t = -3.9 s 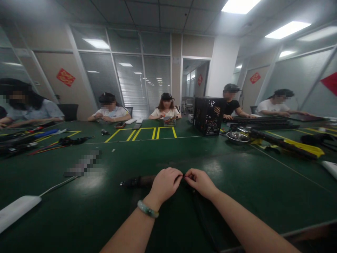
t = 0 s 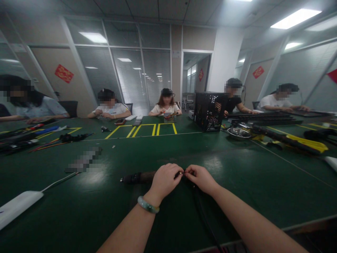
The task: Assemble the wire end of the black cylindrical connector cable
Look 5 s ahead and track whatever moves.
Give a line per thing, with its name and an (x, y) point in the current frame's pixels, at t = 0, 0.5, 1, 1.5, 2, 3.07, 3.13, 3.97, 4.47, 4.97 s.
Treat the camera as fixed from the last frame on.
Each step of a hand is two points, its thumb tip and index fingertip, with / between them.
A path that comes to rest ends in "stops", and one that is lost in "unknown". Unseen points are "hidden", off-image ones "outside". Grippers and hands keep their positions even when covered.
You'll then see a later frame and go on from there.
black cylindrical tool with attached cable: (152, 176) (153, 177) (152, 176) (152, 177) (152, 176) (157, 172) (164, 168) (260, 174) (328, 178) (306, 182)
left hand: (182, 174)/(183, 173) (182, 174)/(183, 172) (181, 174)/(183, 173) (181, 174)/(182, 173) (180, 174)/(182, 173) (175, 168)/(176, 162) (173, 167)/(174, 161) (175, 175)/(177, 171) (176, 175)/(178, 173) (176, 175)/(178, 174)
right hand: (186, 174)/(185, 175) (187, 174)/(185, 175) (187, 173)/(186, 173) (186, 173)/(185, 174) (186, 173)/(185, 173) (186, 169)/(189, 167) (192, 166)/(195, 165) unknown

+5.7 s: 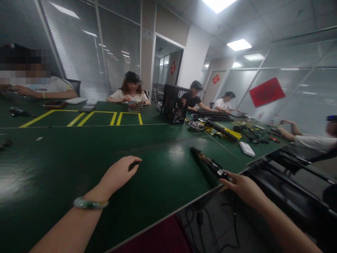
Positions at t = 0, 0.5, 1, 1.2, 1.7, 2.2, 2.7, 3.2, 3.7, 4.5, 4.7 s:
black cylindrical tool with attached cable: (210, 164) (122, 166) (100, 160) (97, 160) (93, 168) (94, 167) (99, 161) (101, 166) stops
left hand: (138, 166)/(140, 161) (121, 153)/(123, 148) (129, 157)/(131, 153) (131, 158)/(132, 154) (126, 167)/(130, 158) (125, 172)/(127, 166) (133, 158)/(132, 153) (134, 163)/(135, 161) stops
right hand: (222, 179)/(221, 174) (143, 178)/(144, 163) (136, 154)/(138, 150) (145, 166)/(147, 166) (140, 185)/(141, 184) (141, 171)/(144, 173) (140, 175)/(140, 175) (143, 167)/(144, 167) (141, 162)/(143, 162) (138, 162)/(137, 163) (139, 164)/(139, 164)

